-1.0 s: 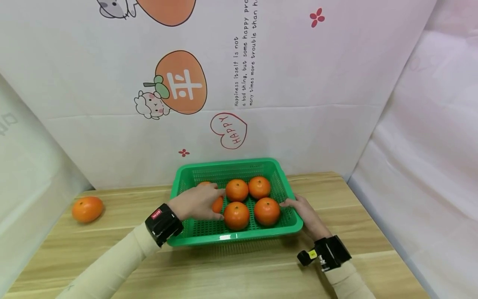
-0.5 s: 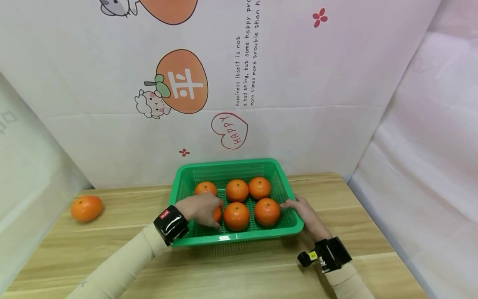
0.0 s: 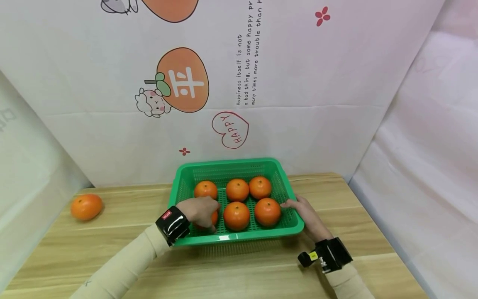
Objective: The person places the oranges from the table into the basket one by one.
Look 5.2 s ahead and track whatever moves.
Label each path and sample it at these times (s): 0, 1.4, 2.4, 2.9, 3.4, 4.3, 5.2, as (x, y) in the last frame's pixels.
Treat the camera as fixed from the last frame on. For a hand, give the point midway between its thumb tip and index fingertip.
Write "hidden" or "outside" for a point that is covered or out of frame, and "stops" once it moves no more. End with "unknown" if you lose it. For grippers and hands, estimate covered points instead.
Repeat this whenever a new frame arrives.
orange: (208, 216) (210, 225) stops
left hand: (222, 223) (221, 218) (199, 194) (181, 187) (161, 185) (139, 190) (116, 192)

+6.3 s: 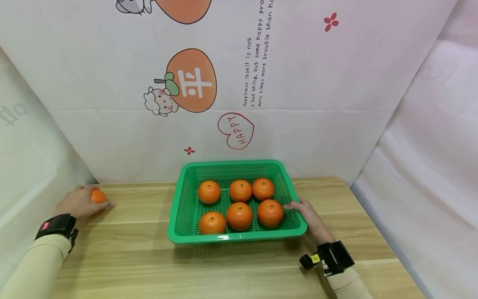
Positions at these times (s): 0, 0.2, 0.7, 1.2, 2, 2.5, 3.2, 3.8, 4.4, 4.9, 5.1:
orange: (93, 199) (95, 197) (94, 199) (96, 197) (97, 196) (104, 191) (122, 183) (155, 175) (189, 178) (215, 182) (219, 184)
left hand: (109, 194) (111, 193) (106, 195) (109, 194) (110, 196) (119, 190) (139, 184) (170, 176) (204, 181) (230, 186) (235, 188)

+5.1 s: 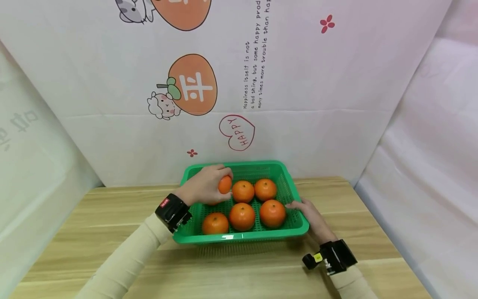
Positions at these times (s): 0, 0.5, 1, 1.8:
orange: (220, 184) (224, 193) (227, 201) (226, 204)
left hand: (236, 189) (240, 196) (241, 209) (239, 210)

